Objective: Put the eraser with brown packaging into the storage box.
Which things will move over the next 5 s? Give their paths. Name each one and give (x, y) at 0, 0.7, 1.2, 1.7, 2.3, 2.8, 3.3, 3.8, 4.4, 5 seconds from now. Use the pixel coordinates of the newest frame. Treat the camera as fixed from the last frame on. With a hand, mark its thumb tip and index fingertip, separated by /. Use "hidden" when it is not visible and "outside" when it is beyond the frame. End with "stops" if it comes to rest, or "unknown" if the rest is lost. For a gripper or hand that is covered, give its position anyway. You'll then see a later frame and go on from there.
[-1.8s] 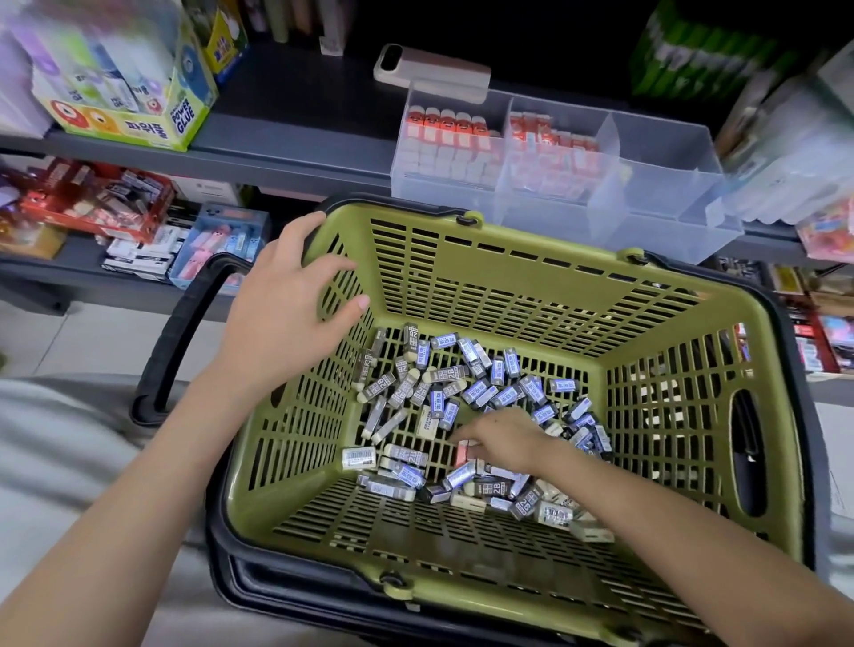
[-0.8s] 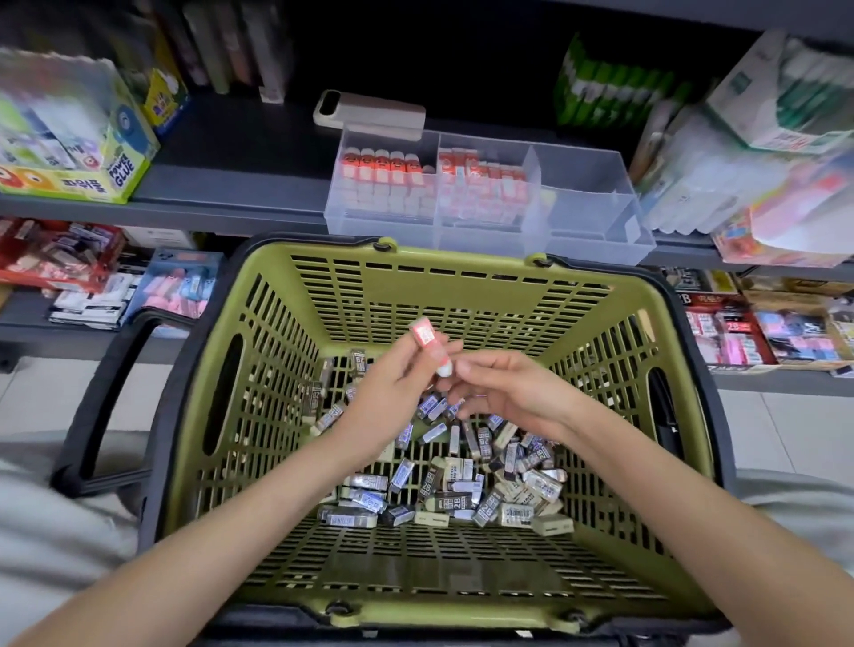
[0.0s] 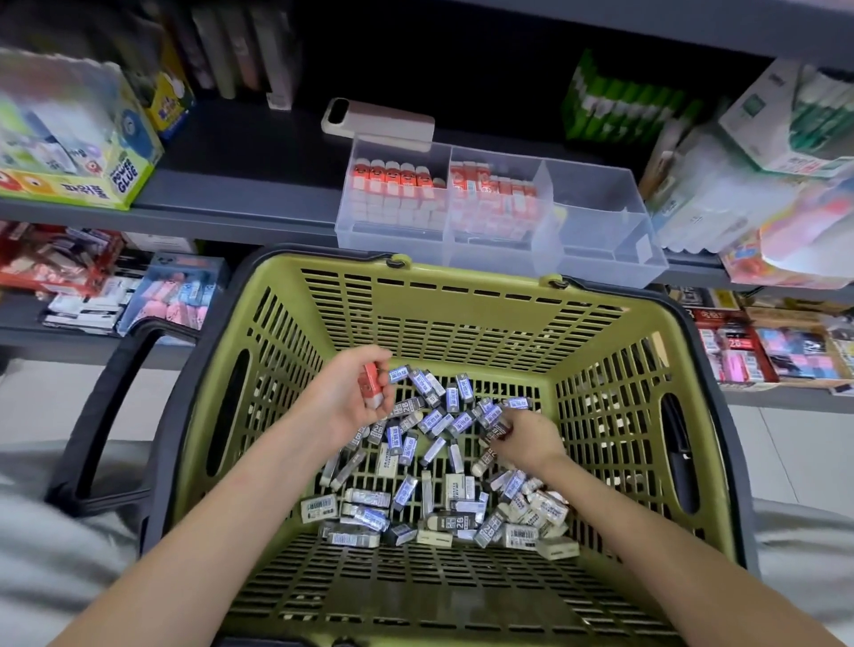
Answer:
red-sleeved eraser: (372, 384) (373, 382) (384, 399) (351, 376) (294, 336) (297, 339) hidden hidden hidden (343, 260)
bunch of brown erasers: hidden hidden hidden (390, 407) (278, 360) (308, 389) (298, 366) (278, 358) (294, 371) (351, 297)
left hand: (396, 359)/(387, 368) (400, 355)/(396, 365) (420, 374)/(411, 385) (429, 357)/(434, 383) (316, 339)/(329, 315) (353, 338)/(342, 342) (326, 329)/(322, 325) (292, 311)/(311, 301) (320, 326)/(317, 329) (388, 270)/(383, 259)
right hand: (495, 441)/(499, 435) (485, 452)/(509, 467) (473, 441)/(482, 450) (418, 380)/(407, 329) (406, 430)/(402, 409) (392, 368)/(397, 391) (374, 392)/(386, 406) (355, 422)/(375, 400) (362, 416)/(376, 405) (374, 288)/(370, 245)

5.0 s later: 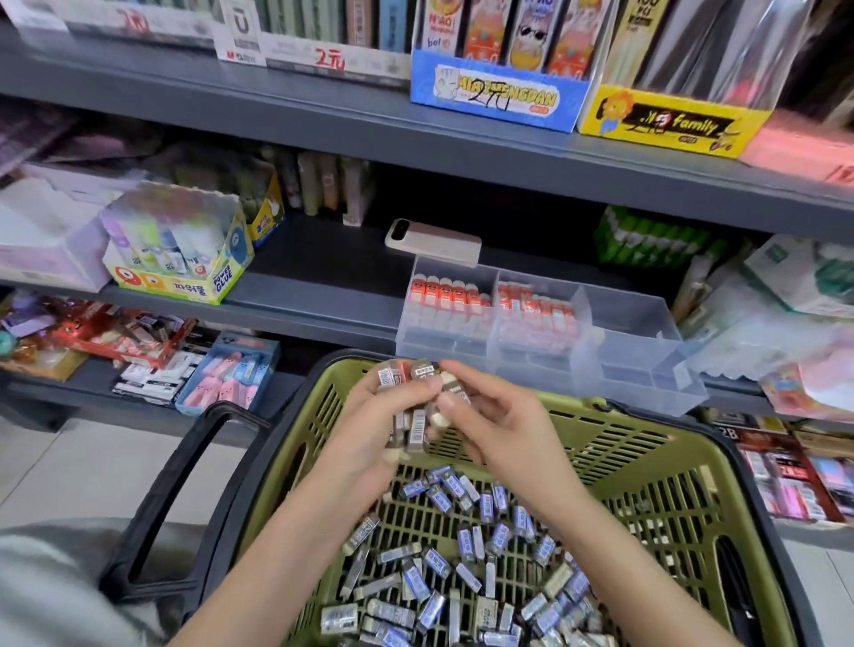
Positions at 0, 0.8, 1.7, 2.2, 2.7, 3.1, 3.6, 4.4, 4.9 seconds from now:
red-sleeved eraser: (404, 371) (328, 286) (337, 296) (334, 294) (328, 297) (320, 298) (322, 299) (328, 297) (340, 305)
bunch of brown erasers: (408, 404) (345, 330) (349, 342) (346, 341) (345, 342) (336, 344) (337, 345) (339, 343) (355, 349)
brown-sleeved eraser: (452, 391) (415, 340) (402, 331) stops
brown-sleeved eraser: hidden hidden (418, 287) (426, 345) (420, 338) (415, 332) stops
brown-sleeved eraser: hidden (356, 336) (369, 345) (363, 342) (369, 343) (407, 308) (435, 337) hidden hidden
left hand: (447, 386)/(437, 369) (365, 298)/(366, 301) (369, 306)/(363, 302) (365, 305)/(360, 304) (363, 310)/(354, 301) (357, 309)/(349, 299) (358, 312)/(351, 301) (356, 305)/(356, 297) (339, 288)/(375, 291)
right hand: (433, 402)/(432, 361) (419, 339)/(419, 338) (430, 281)/(433, 277) (434, 343)/(428, 333) (396, 296)/(404, 324) (407, 317)/(422, 336) (426, 337)/(463, 336) (398, 301)/(406, 325) (360, 325)/(367, 330)

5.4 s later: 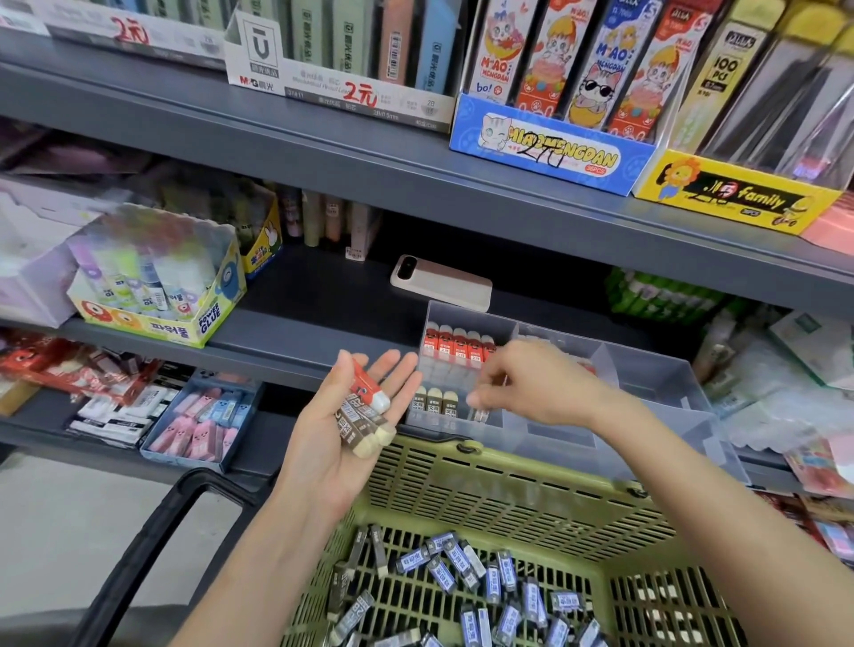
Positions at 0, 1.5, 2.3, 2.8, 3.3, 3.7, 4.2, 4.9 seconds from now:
red-sleeved eraser: (368, 388) (376, 381) (504, 349) stops
brown-sleeved eraser: hidden hidden hidden hidden (371, 414) (480, 351) (491, 414) (496, 414)
brown-sleeved eraser: hidden hidden hidden hidden hidden (370, 442) (360, 434) (403, 405)
left hand: (355, 353)/(376, 354) (371, 363)/(394, 352) (361, 363)/(384, 344) (364, 364)/(386, 347) (360, 361)/(387, 351) (380, 362)/(405, 357) (359, 355)/(388, 365) (390, 347)/(417, 347)
right hand: (465, 396)/(485, 401) (378, 399)/(387, 413) (484, 319)/(494, 322) (490, 333)/(493, 312) (364, 430)/(384, 448) (485, 336)/(496, 326) (461, 403)/(487, 391) (411, 422)/(417, 429)

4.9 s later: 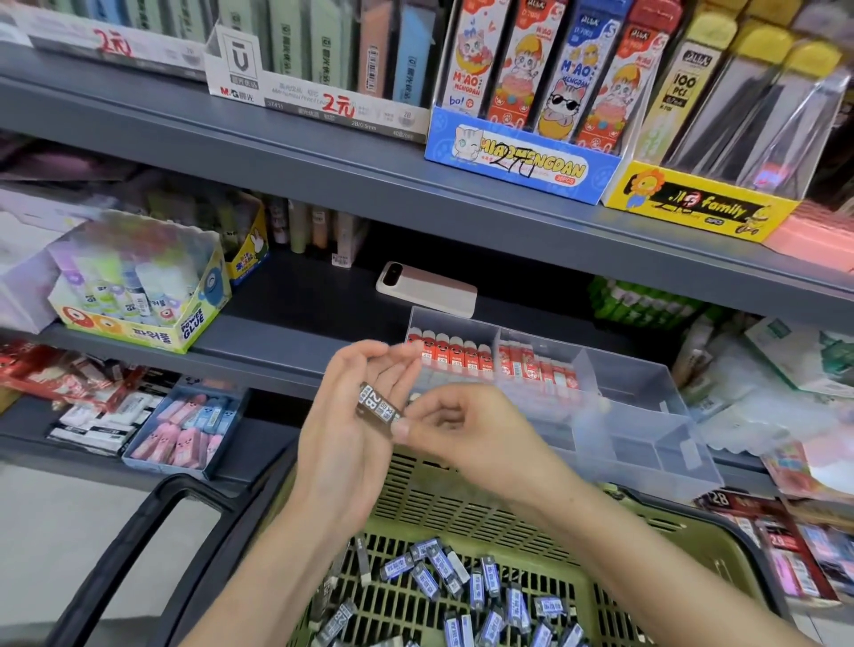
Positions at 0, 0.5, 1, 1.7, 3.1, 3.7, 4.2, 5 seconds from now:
brown-sleeved eraser: (380, 408) (485, 386) (470, 410) (466, 407) (464, 415) stops
left hand: (367, 351)/(394, 351) (423, 385)/(431, 362) (415, 407)/(422, 375) (416, 408)/(428, 384) (438, 419)/(439, 408) (368, 459)/(365, 435) (321, 519)/(328, 482) (321, 516)/(326, 491)
right hand: (388, 425)/(394, 432) (490, 369)/(493, 349) (468, 385)/(452, 377) (472, 378)/(461, 376) (466, 390)/(460, 385) (436, 529)/(435, 529) (300, 606)/(341, 530) (329, 646)/(340, 589)

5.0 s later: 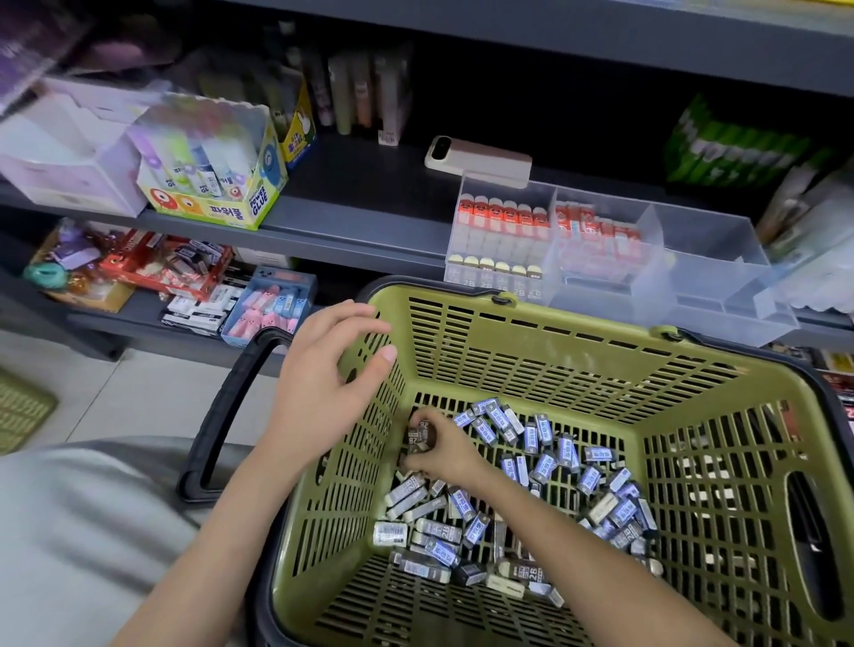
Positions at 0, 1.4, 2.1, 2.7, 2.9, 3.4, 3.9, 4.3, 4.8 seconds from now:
handful of brown erasers: (420, 436) (400, 365) (450, 393) (418, 372) (422, 370) (390, 268) (381, 241) stops
brown-sleeved eraser: hidden hidden (471, 451) (495, 429) (530, 389) (503, 228) (459, 257) stops
left hand: (390, 347)/(392, 329) (412, 320)/(436, 335) (460, 347)/(466, 363) (448, 347)/(428, 341) (448, 346)/(431, 339) (400, 219)/(392, 227) (390, 202)/(385, 207) (400, 209)/(386, 211) (405, 220)/(384, 201)
right hand: (404, 469)/(410, 431) (430, 506)/(412, 464) (465, 397)/(454, 399) (475, 435)/(458, 389) (526, 405)/(510, 355) (514, 223)/(517, 242) (462, 253)/(457, 241) (455, 237)/(457, 246) (462, 221)/(468, 231)

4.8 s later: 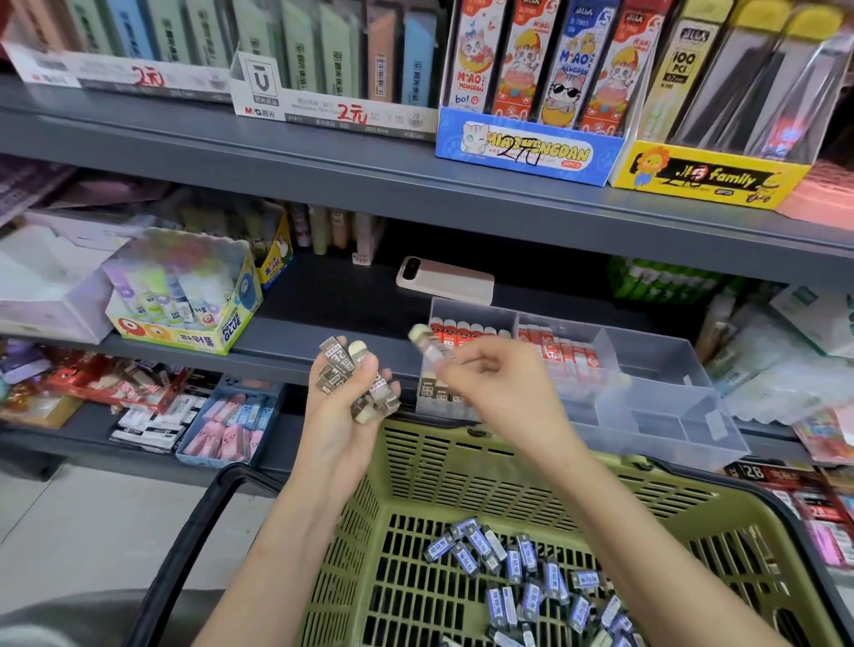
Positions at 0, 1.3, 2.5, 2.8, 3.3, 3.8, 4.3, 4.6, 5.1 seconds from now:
handful of brown erasers: (355, 380) (350, 370) (362, 385) (360, 383) (361, 383) (359, 374) (372, 385) (367, 380) (379, 383)
brown-sleeved eraser: (430, 345) hidden (443, 386) stops
brown-sleeved eraser: hidden (383, 389) (459, 393) stops
brown-sleeved eraser: hidden hidden (394, 397) (394, 397) (395, 397) (405, 391) (490, 370) (479, 389) (475, 394)
left hand: (377, 362)/(357, 337) (379, 360)/(365, 335) (383, 368)/(371, 342) (382, 369)/(371, 342) (383, 368)/(374, 341) (399, 374)/(377, 341) (381, 356)/(398, 354) (372, 353)/(390, 346) (401, 369)/(395, 356)
right hand: (432, 364)/(439, 376) (363, 402)/(385, 385) (468, 384)/(474, 363) (464, 386)/(471, 376) (444, 383)/(450, 366) (395, 398)/(400, 396) (486, 368)/(485, 349) (482, 372)/(468, 370) (469, 370)/(464, 364)

